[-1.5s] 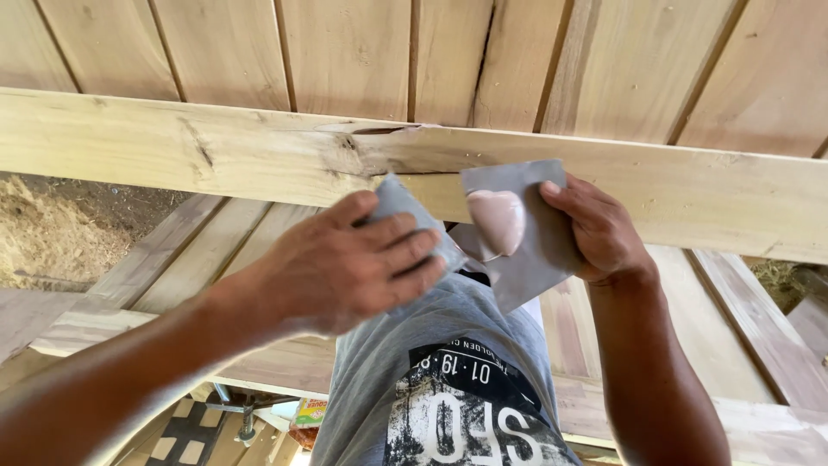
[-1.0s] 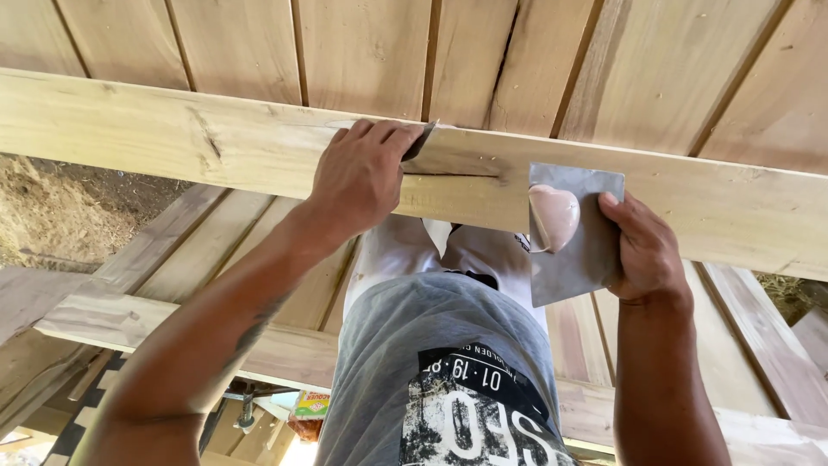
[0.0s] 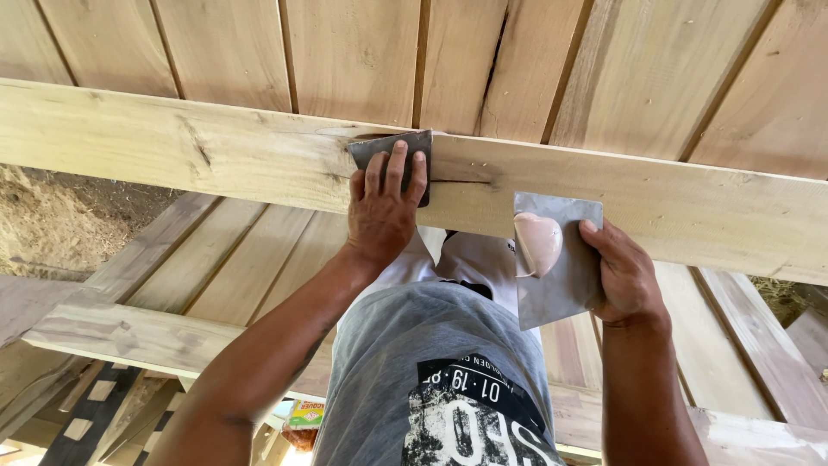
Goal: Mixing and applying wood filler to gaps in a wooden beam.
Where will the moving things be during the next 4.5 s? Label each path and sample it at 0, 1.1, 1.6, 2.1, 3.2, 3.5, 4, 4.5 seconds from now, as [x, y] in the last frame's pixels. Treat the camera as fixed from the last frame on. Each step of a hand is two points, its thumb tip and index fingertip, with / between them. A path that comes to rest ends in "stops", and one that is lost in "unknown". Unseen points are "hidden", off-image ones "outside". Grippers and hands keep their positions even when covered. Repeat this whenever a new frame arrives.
small gray metal scraper: [392, 163] [434, 243] [390, 164] [390, 157] [428, 235] [400, 249] [364, 167] [368, 174]
metal plate with pink filler: [558, 258] [530, 262] [567, 252] [558, 256] [523, 250] [516, 246] [547, 246] [543, 252]
left hand: [407, 190]/[419, 155] [410, 296]/[455, 287] [396, 191]/[417, 158] [396, 183]/[419, 153] [425, 289]/[464, 279] [391, 302]/[423, 287] [371, 193]/[393, 157] [379, 200]/[397, 164]
right hand: [593, 221]/[562, 213] [558, 211]/[526, 206] [599, 211]/[566, 202] [587, 216]/[557, 205] [540, 199]/[509, 201] [542, 201]/[514, 199] [576, 203]/[547, 195] [569, 211]/[542, 202]

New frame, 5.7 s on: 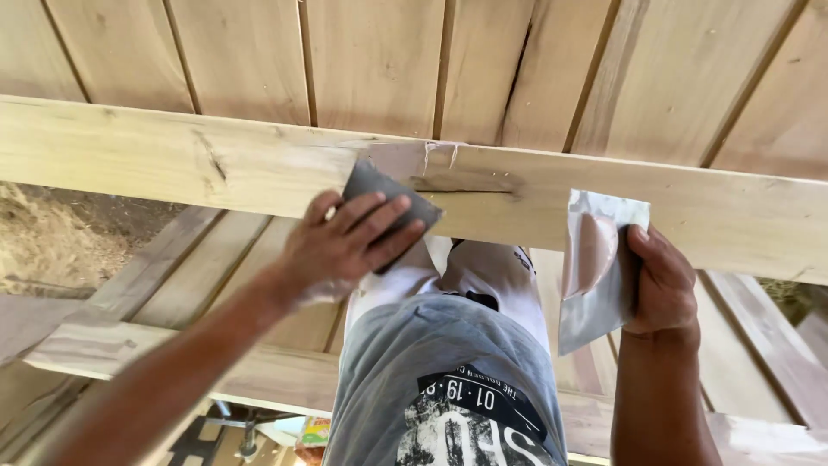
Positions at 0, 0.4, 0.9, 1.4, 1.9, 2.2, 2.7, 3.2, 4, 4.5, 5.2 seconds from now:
small gray metal scraper: [386, 211] [432, 144] [426, 141] [354, 152] [392, 287] [398, 270] [378, 205] [429, 177] [433, 206] [421, 170] [424, 169]
metal plate with pink filler: [602, 268] [539, 294] [510, 299] [493, 287] [446, 256] [466, 258] [570, 259] [559, 200] [609, 215] [594, 225] [588, 231]
left hand: [389, 242]/[418, 221] [417, 185]/[452, 175] [400, 175]/[438, 171] [339, 183]/[368, 176] [368, 316]/[406, 308] [382, 300]/[414, 305] [367, 257]/[394, 211] [409, 227]/[454, 181] [437, 247]/[465, 213] [427, 198]/[451, 164] [431, 192]/[456, 164]
right hand: [647, 230]/[612, 209] [581, 270]/[555, 244] [551, 277]/[527, 249] [533, 268]/[510, 242] [475, 258]/[451, 237] [495, 258]/[472, 237] [618, 232]/[578, 227] [608, 170]/[581, 155] [656, 186]/[627, 173] [639, 195]/[606, 184] [629, 201]/[597, 193]

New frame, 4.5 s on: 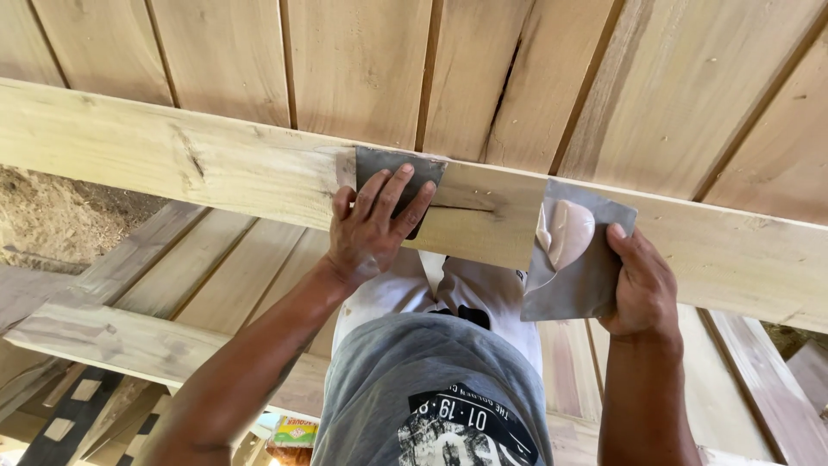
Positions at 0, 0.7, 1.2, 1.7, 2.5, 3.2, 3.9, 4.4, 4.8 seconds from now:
small gray metal scraper: [399, 185] [403, 183] [397, 205] [459, 264] [389, 180] [393, 178] [384, 229] [430, 256] [459, 146]
metal plate with pink filler: [576, 254] [570, 259] [569, 255] [540, 267] [568, 258] [553, 267] [544, 260] [515, 276] [490, 309]
left hand: [403, 214]/[430, 181] [410, 206]/[436, 180] [399, 235]/[428, 202] [456, 329]/[495, 309] [394, 214]/[423, 184] [403, 206]/[428, 178] [386, 258]/[418, 229] [428, 298]/[459, 289] [445, 131]/[485, 138]
right hand: [623, 228]/[592, 212] [613, 233]/[583, 220] [612, 229]/[583, 216] [580, 218]/[545, 211] [604, 220]/[577, 208] [585, 227]/[556, 218] [577, 224]/[548, 217] [558, 251]/[527, 232] [534, 310]/[518, 285]

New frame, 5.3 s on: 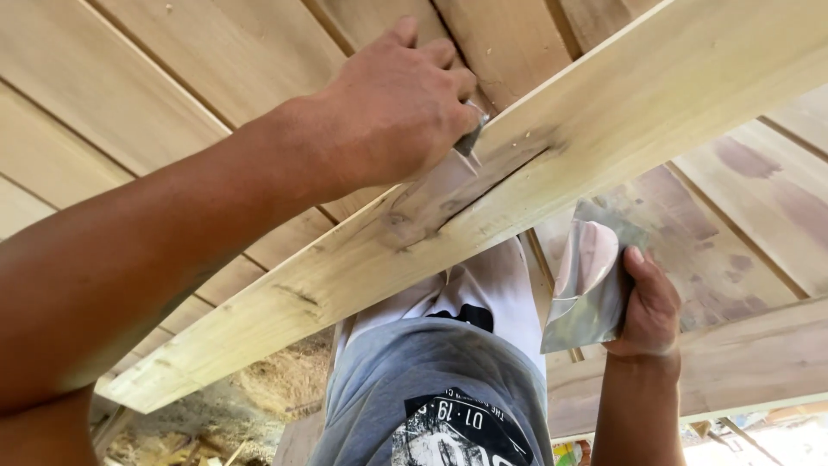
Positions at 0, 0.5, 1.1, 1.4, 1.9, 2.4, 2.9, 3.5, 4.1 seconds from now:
small gray metal scraper: [470, 133] [456, 147] [435, 166] [435, 166] [433, 162] [427, 165] [419, 172] [400, 185] [347, 216]
metal plate with pink filler: [591, 280] [590, 279] [586, 279] [585, 280] [585, 278] [584, 277] [583, 278] [579, 276] [564, 269]
left hand: [444, 129]/[453, 126] [426, 147]/[427, 148] [409, 168]/[411, 164] [410, 163]/[415, 157] [410, 162]/[414, 159] [399, 164]/[402, 163] [396, 170]/[403, 168] [375, 193]/[390, 179] [322, 213]/[341, 214]
right hand: [637, 253]/[595, 238] [633, 250]/[599, 231] [629, 252]/[587, 238] [626, 252]/[586, 236] [628, 250]/[592, 230] [628, 249]/[589, 235] [626, 249]/[590, 232] [623, 249]/[590, 244] [603, 238]/[570, 224]

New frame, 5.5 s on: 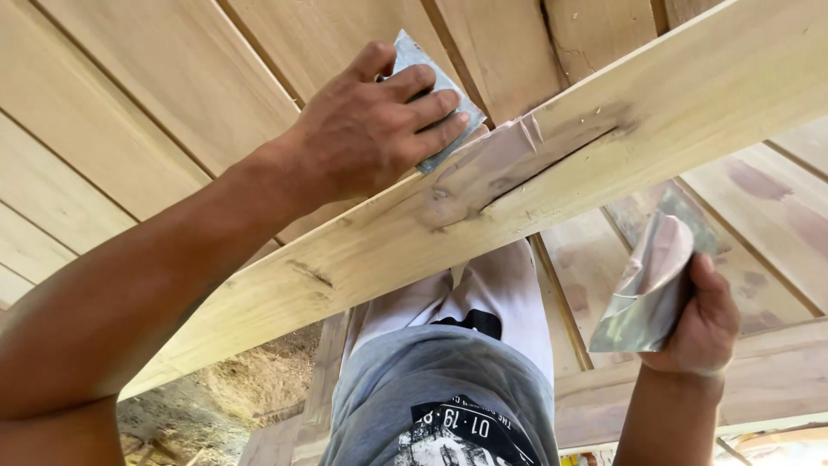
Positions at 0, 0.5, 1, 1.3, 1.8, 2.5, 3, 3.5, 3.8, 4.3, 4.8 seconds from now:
small gray metal scraper: [433, 101] [414, 118] [385, 208] [471, 247] [446, 250] [491, 188] [640, 80] [510, 183] [495, 172] [490, 128] [497, 109]
metal plate with pink filler: [653, 274] [628, 270] [591, 262] [576, 214] outside outside outside outside outside outside outside
left hand: [432, 136]/[457, 118] [409, 148]/[432, 139] [392, 243]/[411, 200] [479, 294]/[497, 254] [456, 262]/[429, 225] [503, 231]/[476, 158] [747, 112]/[690, 25] [535, 198]/[529, 156] [525, 186]/[522, 147] [480, 143]/[489, 103] [480, 123]/[492, 119]
right hand: [716, 263]/[685, 241] [683, 256]/[653, 237] [647, 231]/[606, 205] [618, 184]/[567, 172] outside outside outside outside outside outside outside

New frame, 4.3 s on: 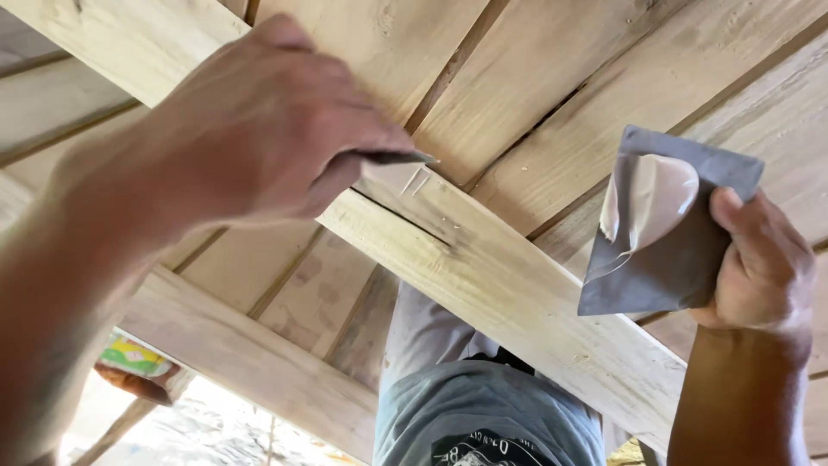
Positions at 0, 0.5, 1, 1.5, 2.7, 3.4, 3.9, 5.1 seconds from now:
small gray metal scraper: [386, 158] [410, 149] [409, 169] [392, 168] [356, 166] [345, 185] [353, 200] hidden
metal plate with pink filler: [664, 225] [661, 229] [660, 229] [663, 226] [647, 233] [653, 224] [657, 214] hidden
left hand: [364, 156]/[409, 143] [387, 141]/[400, 145] [381, 149]/[404, 150] [361, 179]/[392, 157] [352, 209]/[381, 181] [344, 222]/[368, 193] [363, 230]/[377, 198] [292, 199]/[293, 153]
right hand: [737, 192]/[681, 179] [733, 196]/[678, 180] [733, 190]/[670, 170] [706, 226]/[711, 202] [716, 198]/[665, 181] [708, 217]/[678, 193] [732, 191]/[687, 173] unknown

